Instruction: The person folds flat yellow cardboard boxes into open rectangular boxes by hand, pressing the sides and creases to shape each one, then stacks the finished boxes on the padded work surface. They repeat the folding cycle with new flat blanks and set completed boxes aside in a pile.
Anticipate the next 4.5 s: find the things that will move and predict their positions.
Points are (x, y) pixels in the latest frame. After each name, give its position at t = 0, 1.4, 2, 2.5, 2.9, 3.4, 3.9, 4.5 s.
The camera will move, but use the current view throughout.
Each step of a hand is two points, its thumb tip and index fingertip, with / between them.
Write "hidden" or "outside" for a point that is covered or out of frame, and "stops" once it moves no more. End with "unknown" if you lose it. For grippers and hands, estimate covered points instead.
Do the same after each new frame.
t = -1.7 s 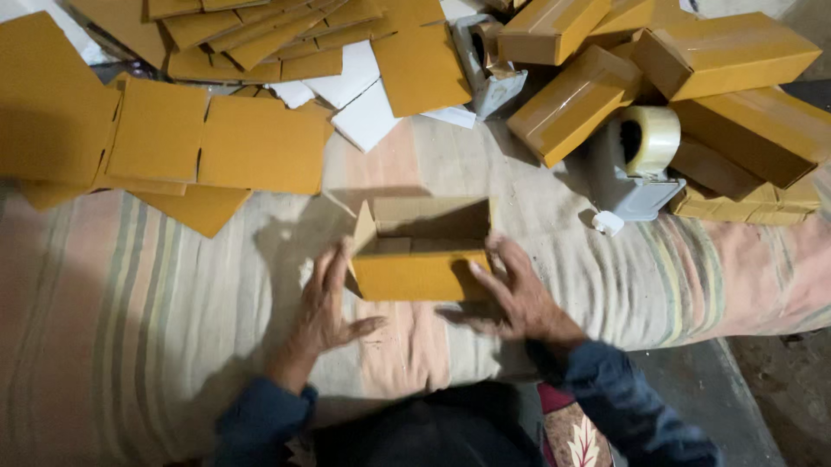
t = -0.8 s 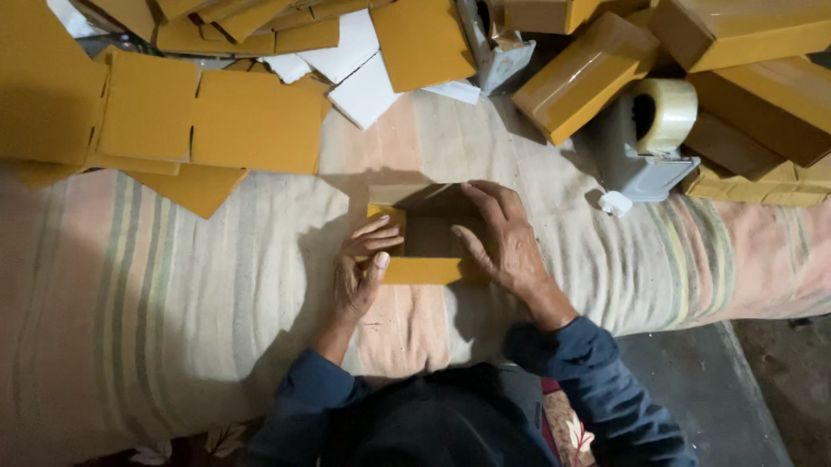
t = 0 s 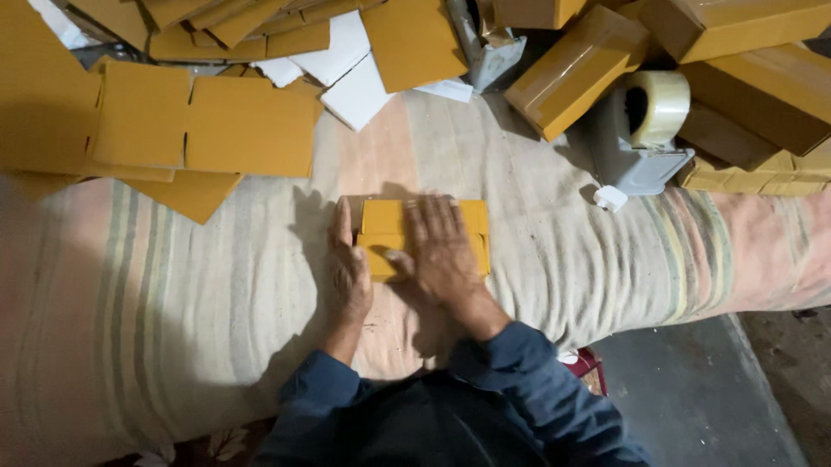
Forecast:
yellow cardboard box: (423, 237) (413, 237) (410, 242) (411, 242) (408, 254) (420, 255) (417, 254) (411, 253)
left hand: (361, 246)/(340, 197) (398, 206)/(378, 205) (393, 211)/(382, 212) (390, 200)/(377, 195) (400, 224)/(373, 223) (390, 248)/(371, 212) (375, 231)/(358, 203) (397, 230)/(378, 201)
right hand: (387, 250)/(412, 199) (422, 205)/(440, 197) (403, 213)/(414, 197) (409, 205)/(425, 202) (407, 217)/(422, 215) (451, 218)/(461, 191) (453, 210)/(464, 183) (419, 224)/(431, 191)

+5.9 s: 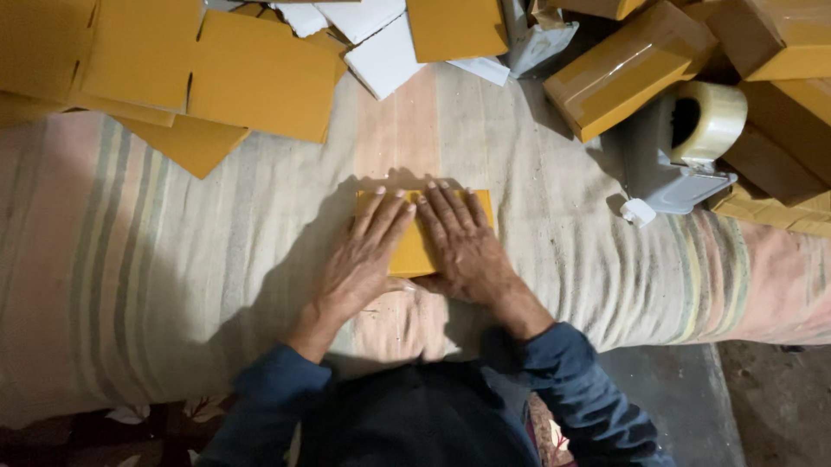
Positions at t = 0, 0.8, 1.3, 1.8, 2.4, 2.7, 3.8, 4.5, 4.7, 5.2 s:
yellow cardboard box: (421, 232) (421, 232) (417, 232) (416, 232) (421, 232) (425, 247) (143, 260) hidden hidden hidden
yellow cardboard box: (208, 70) (208, 70) (208, 70) (208, 70) (208, 70) (208, 70) (230, 68) (446, 171) (500, 247) (469, 215)
left hand: (408, 290)/(408, 204) (392, 283)/(384, 210) (399, 212)/(384, 174) (394, 205)/(381, 172) (378, 206)/(357, 176) (380, 236)/(354, 198) (311, 106)/(314, 119) (368, 218)/(357, 211) (386, 237)/(385, 220) (374, 200)/(361, 172)
right hand: (414, 284)/(427, 195) (449, 281)/(469, 195) (438, 223)/(458, 182) (447, 211)/(457, 182) (472, 207)/(485, 183) (472, 240)/(496, 201) (299, 269)/(250, 214) (528, 257)/(577, 215) (571, 229)/(620, 187) (544, 202)/(598, 159)

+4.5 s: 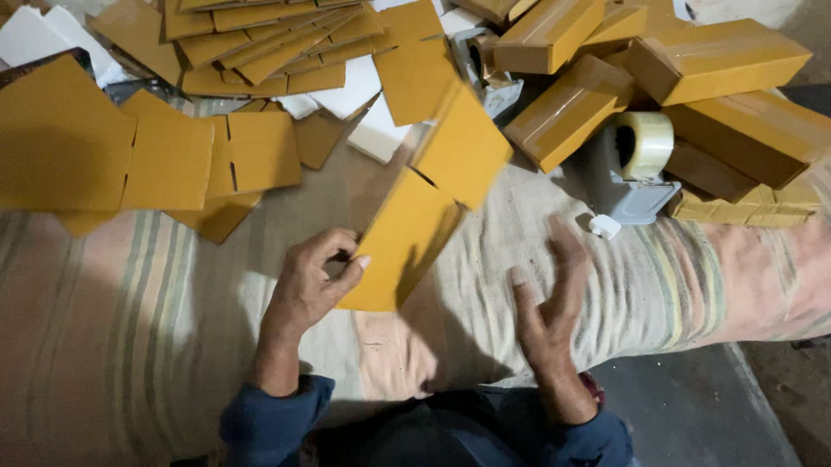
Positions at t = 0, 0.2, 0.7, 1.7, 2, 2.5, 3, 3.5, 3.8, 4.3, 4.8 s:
yellow cardboard box: (418, 205) (466, 258) (438, 237) (431, 261) (433, 263) (425, 261) (420, 264) (434, 263) (427, 259) stops
left hand: (363, 259)/(354, 254) (381, 274)/(378, 259) (367, 243)/(355, 222) (388, 238)/(364, 207) (388, 249)/(377, 221) (371, 255)/(358, 229) (369, 261)/(342, 232) (430, 245)/(420, 217) (404, 230)/(388, 217) (397, 225)/(384, 217) (389, 224)/(375, 219)
right hand: (509, 276)/(543, 232) (544, 247)/(580, 205) (515, 226)/(556, 184) (498, 234)/(464, 244) (493, 228)/(466, 206) (395, 245)/(418, 206) (425, 242)/(439, 202) (459, 239)/(469, 207) (431, 228)/(447, 208) (449, 225)/(462, 223) (452, 225)/(464, 224)

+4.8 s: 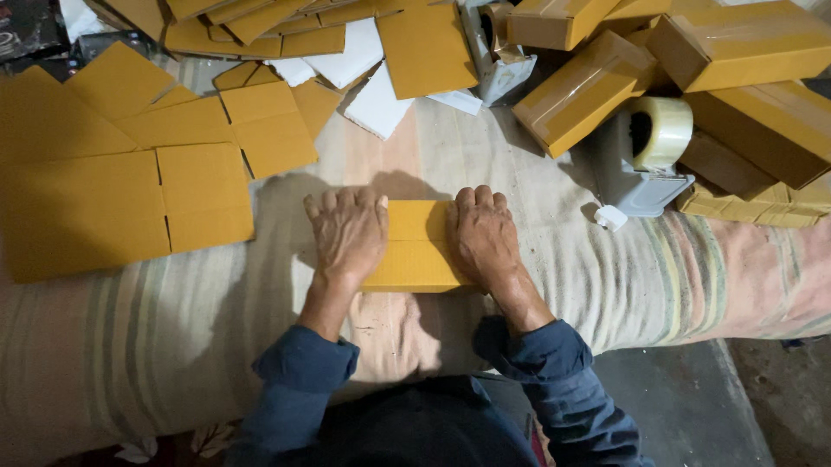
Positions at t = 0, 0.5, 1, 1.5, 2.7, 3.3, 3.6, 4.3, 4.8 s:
left hand: (387, 204)/(373, 198) (408, 208)/(397, 203) (393, 212)/(392, 204) (410, 277)/(394, 214) (406, 285)/(389, 234) (369, 229)/(368, 226) (367, 230)/(365, 210) (368, 229)/(366, 215) (374, 244)/(372, 225)
right hand: (452, 208)/(465, 207) (456, 210)/(468, 208) (443, 214)/(454, 210) (424, 255)/(421, 200) (450, 280)/(460, 234) (479, 233)/(485, 223) (492, 222)/(470, 224) (470, 230)/(471, 219) (480, 242)/(487, 217)

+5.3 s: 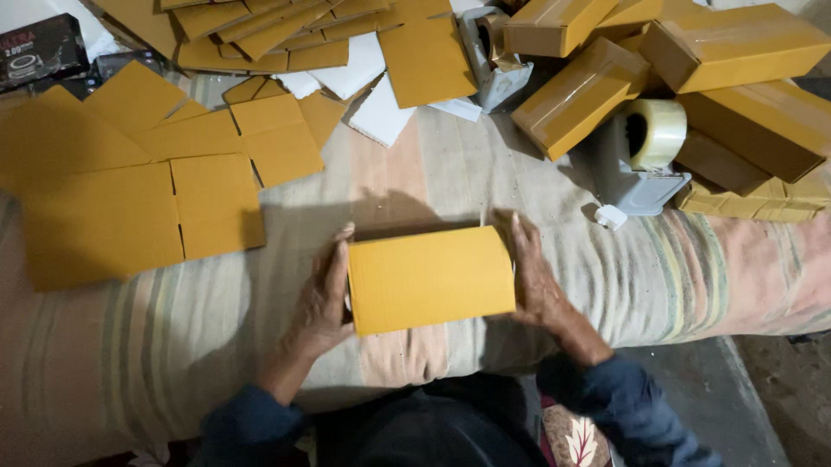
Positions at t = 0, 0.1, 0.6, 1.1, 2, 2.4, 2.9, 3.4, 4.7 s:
yellow cardboard box: (430, 276) (424, 246) (419, 257) (417, 256) (424, 261) (427, 260) (424, 265) (421, 267) (409, 264)
left hand: (368, 294)/(343, 244) (355, 261)/(355, 248) (400, 302)/(358, 261) (404, 299)/(376, 256) (364, 285)/(367, 255) (347, 290)/(368, 250) (359, 284)/(389, 277) (377, 272)/(365, 241) (385, 257)/(369, 224)
right hand: (477, 309)/(514, 224) (478, 279)/(498, 220) (485, 275)/(479, 253) (440, 261)/(432, 211) (469, 238)/(454, 221) (504, 238)/(478, 210) (458, 225)/(458, 200) (460, 272)/(451, 257) (436, 249)/(455, 216)

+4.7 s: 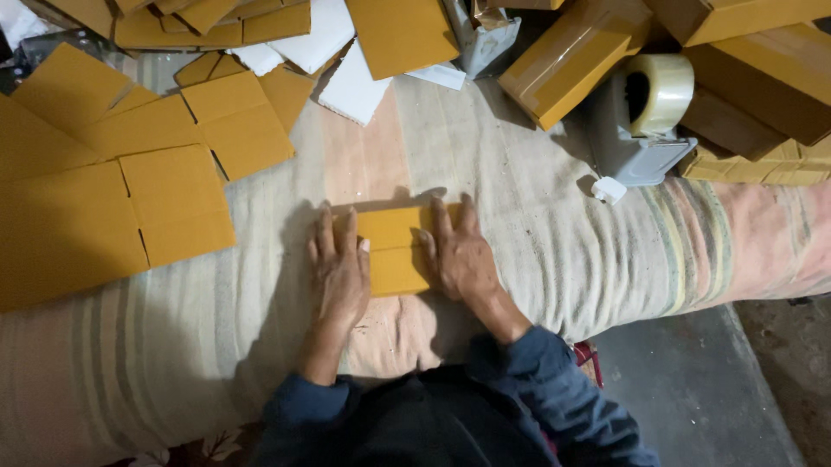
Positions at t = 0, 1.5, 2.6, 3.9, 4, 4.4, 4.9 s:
yellow cardboard box: (397, 248) (392, 236) (401, 232) stops
left hand: (372, 242)/(353, 208) (367, 193)/(361, 189) (384, 231)/(371, 189) (383, 275)/(370, 211) (387, 267)/(386, 205) (391, 252)/(360, 205) (386, 211)/(364, 187)
right hand: (426, 231)/(443, 194) (413, 200)/(420, 185) (405, 218)/(423, 180) (412, 280)/(418, 196) (400, 282)/(402, 199) (410, 248)/(424, 191) (415, 211)/(429, 174)

